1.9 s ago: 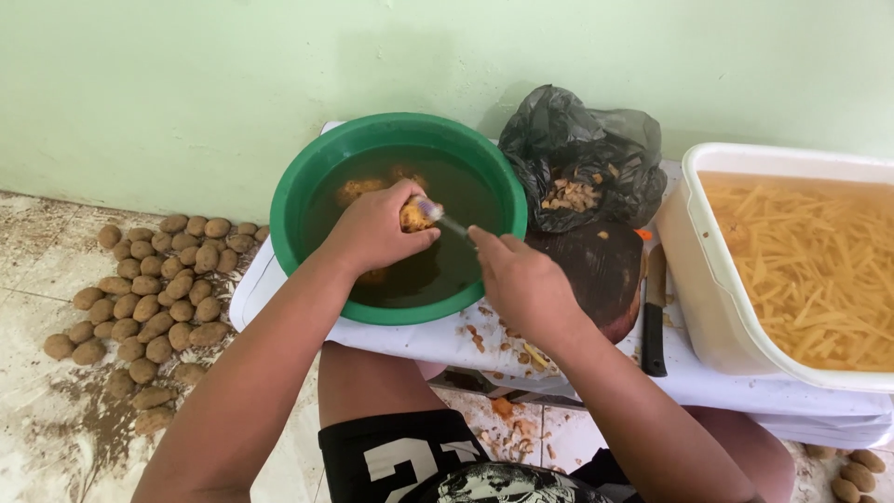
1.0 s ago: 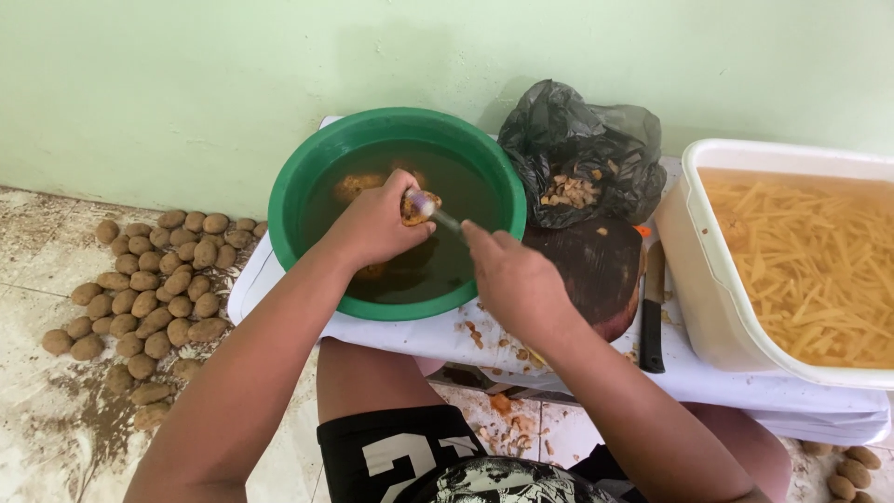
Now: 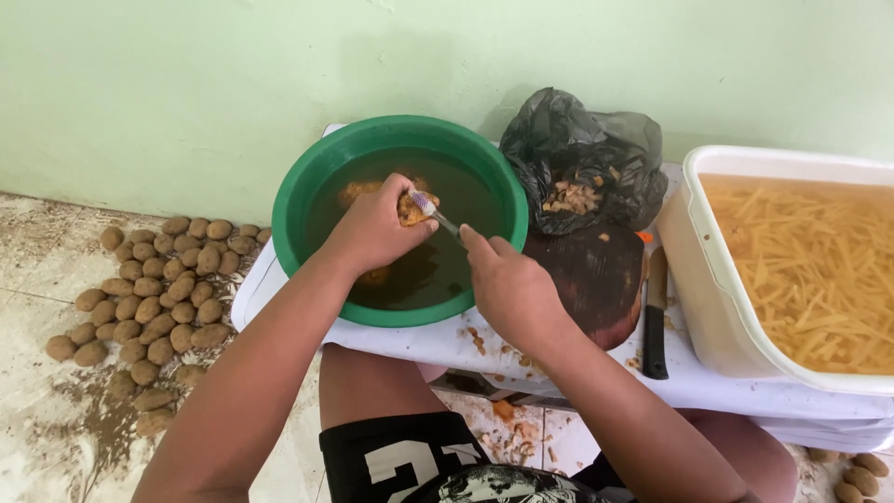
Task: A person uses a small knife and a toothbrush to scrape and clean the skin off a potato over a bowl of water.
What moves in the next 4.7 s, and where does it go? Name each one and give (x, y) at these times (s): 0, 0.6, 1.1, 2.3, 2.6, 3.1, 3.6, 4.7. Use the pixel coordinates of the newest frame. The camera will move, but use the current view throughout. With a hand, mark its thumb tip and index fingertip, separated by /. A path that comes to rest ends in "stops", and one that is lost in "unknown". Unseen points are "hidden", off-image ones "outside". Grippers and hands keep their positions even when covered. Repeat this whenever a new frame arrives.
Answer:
yellow-brown potato: (413, 208) (412, 212) (421, 241) (421, 219) (418, 218) (424, 238) (435, 232) (429, 218)
toothbrush with purple and white bristles: (444, 221) (444, 222) (471, 230) (455, 220) (455, 224) (480, 225) (474, 218) (443, 238)
left hand: (437, 228)/(416, 202) (438, 232)/(421, 211) (429, 264)/(420, 243) (441, 237)/(412, 226) (441, 237)/(413, 225) (422, 261)/(417, 236) (431, 257)/(426, 227) (437, 240)/(421, 214)
right hand: (477, 263)/(468, 244) (481, 259)/(466, 234) (512, 253)/(495, 242) (493, 259)/(485, 247) (492, 262)/(485, 248) (517, 251)/(511, 255) (506, 240)/(500, 230) (479, 268)/(467, 245)

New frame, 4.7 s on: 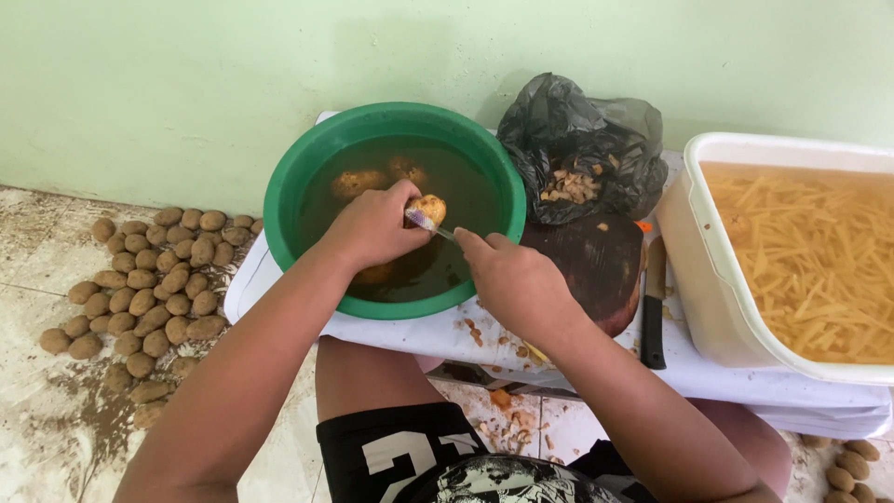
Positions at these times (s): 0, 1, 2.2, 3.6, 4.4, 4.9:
yellow-brown potato: (426, 211) (425, 239) (402, 200) (399, 199) (405, 239) (406, 263)
toothbrush with purple and white bristles: (440, 231) (473, 212) (440, 188) (437, 182) (436, 210) (442, 232)
green plastic bowl: (394, 210) (394, 210) (394, 210) (394, 210) (397, 212) (402, 232)
left hand: (434, 233)/(418, 207) (419, 260)/(424, 229) (427, 230)/(403, 192) (422, 231)/(396, 188) (421, 274)/(405, 236) (426, 302)/(409, 259)
right hand: (477, 261)/(464, 238) (510, 229)/(509, 238) (466, 217)/(458, 195) (459, 201)/(464, 204) (451, 221)/(468, 232) (458, 241)/(472, 252)

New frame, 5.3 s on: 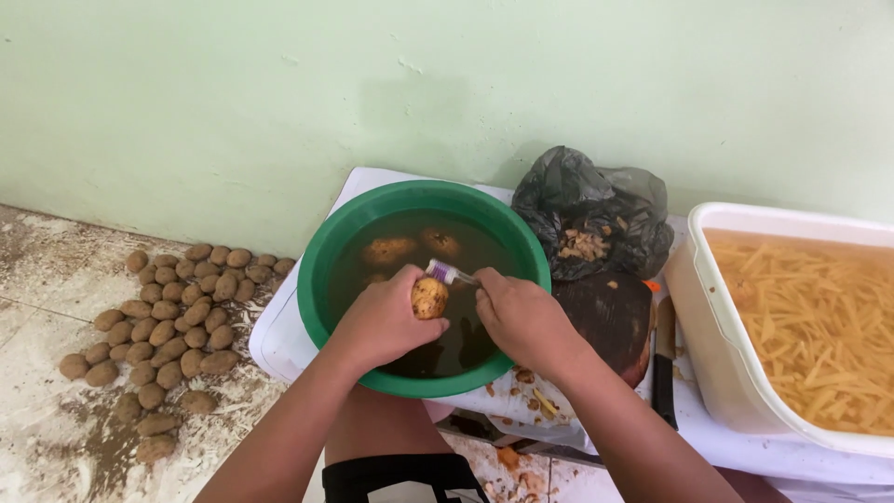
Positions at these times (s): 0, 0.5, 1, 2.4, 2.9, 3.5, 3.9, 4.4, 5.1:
toothbrush with purple and white bristles: (462, 277) (457, 280) (453, 281) (454, 269) (452, 276) (444, 289) (452, 276) (448, 283) (449, 283)
left hand: (452, 331)/(431, 291) (458, 310)/(431, 276) (451, 318)/(426, 283) (439, 310)/(417, 279) (441, 308)/(422, 269) (441, 311)/(426, 272) (442, 311)/(424, 271) (445, 306)/(422, 275) (448, 306)/(420, 278)
right hand: (479, 292)/(482, 297) (477, 300)/(464, 277) (473, 299)/(459, 277) (477, 290)/(469, 269) (477, 295)/(459, 271) (472, 304)/(452, 284) stops

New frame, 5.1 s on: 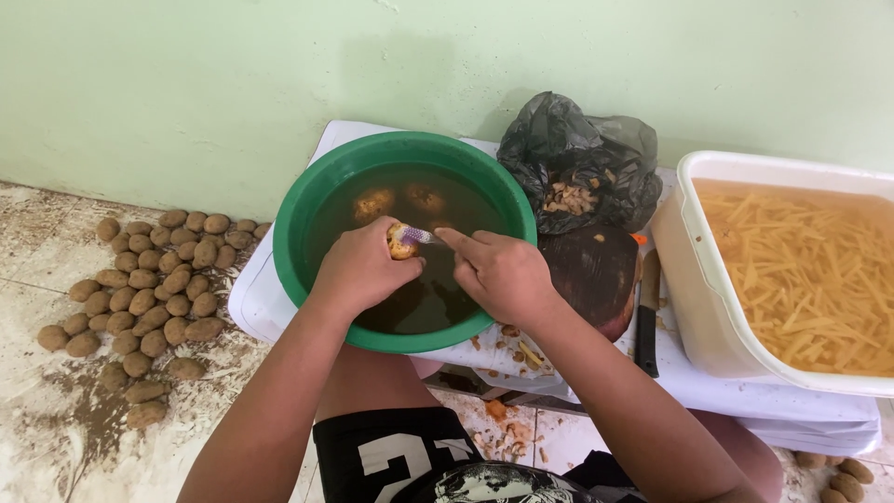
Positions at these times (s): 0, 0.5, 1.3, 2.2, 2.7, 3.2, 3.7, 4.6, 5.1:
left hand: (433, 262)/(404, 235) (441, 270)/(403, 241) (427, 278)/(413, 231) (420, 281)/(411, 229) (428, 276)/(406, 238) (423, 277)/(394, 248) (421, 263)/(392, 229) (420, 269)/(407, 229) (420, 272)/(404, 230)
right hand: (465, 257)/(443, 236) (465, 256)/(445, 233) (464, 259)/(445, 240) (459, 263)/(442, 251) (459, 259)/(444, 246) (469, 265)/(476, 271) (463, 249)/(452, 227) (459, 249)/(448, 231) (455, 251)/(446, 234)

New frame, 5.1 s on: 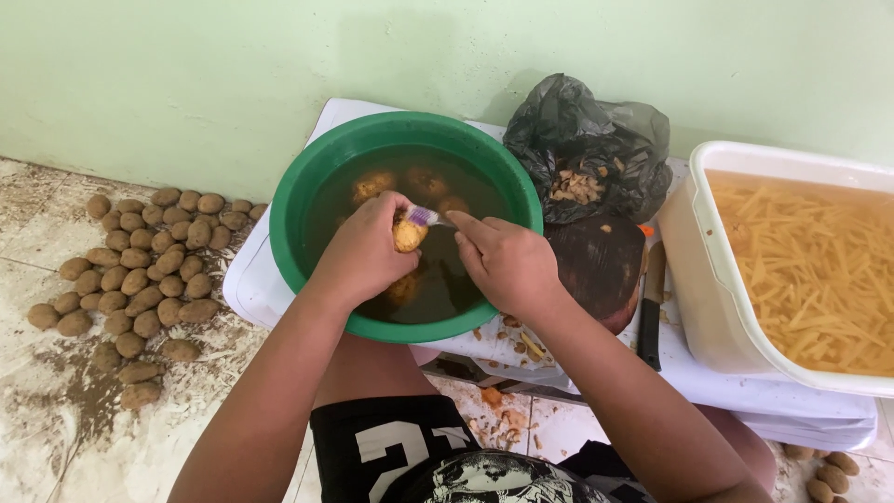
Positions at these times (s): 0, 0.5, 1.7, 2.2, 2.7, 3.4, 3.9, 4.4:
toothbrush with purple and white bristles: (441, 221) (431, 244) (443, 226) (444, 226) (442, 230) (449, 233) (429, 248) (430, 246)
right hand: (462, 238)/(452, 220) (452, 255)/(441, 243) (465, 239)/(453, 222) (465, 239)/(453, 224) (460, 242)/(454, 229) (469, 250)/(471, 248) (456, 255)/(440, 242) (456, 252)/(440, 241)

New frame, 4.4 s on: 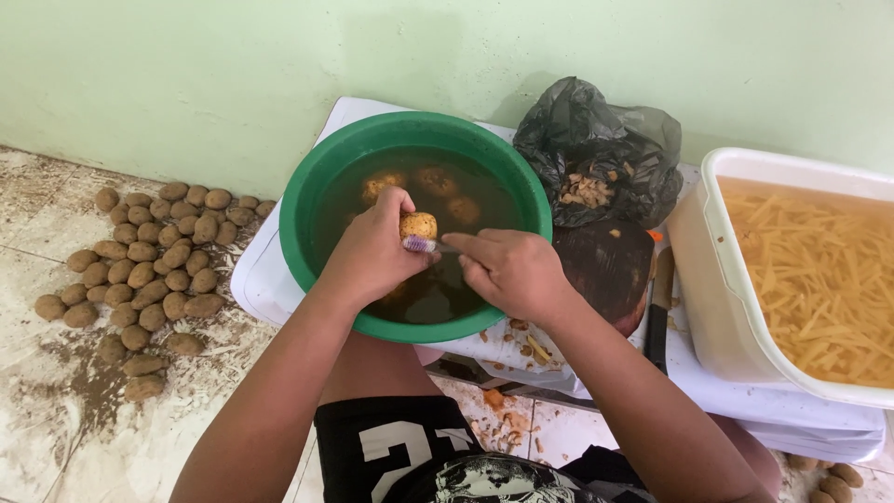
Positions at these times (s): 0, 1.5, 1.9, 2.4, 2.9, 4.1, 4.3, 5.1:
yellow-brown potato: (418, 228) (417, 229) (417, 229) (420, 235) (419, 232) (392, 201) (387, 199) (406, 211)
toothbrush with purple and white bristles: (439, 247) (451, 230) (456, 225) (449, 235) (444, 241) (455, 233) (457, 232) (452, 226)
left hand: (437, 258)/(413, 216) (434, 255)/(419, 201) (432, 259)/(423, 214) (434, 267)/(429, 224) (434, 260)/(426, 217) (409, 220)/(383, 183) (400, 214)/(375, 171) (427, 247)/(412, 173)
right hand: (465, 254)/(448, 242) (473, 244)/(460, 229) (477, 239)/(465, 222) (475, 245)/(458, 231) (470, 248)/(455, 237) (480, 249)/(486, 262) (482, 251)/(489, 262) (472, 238)/(480, 246)

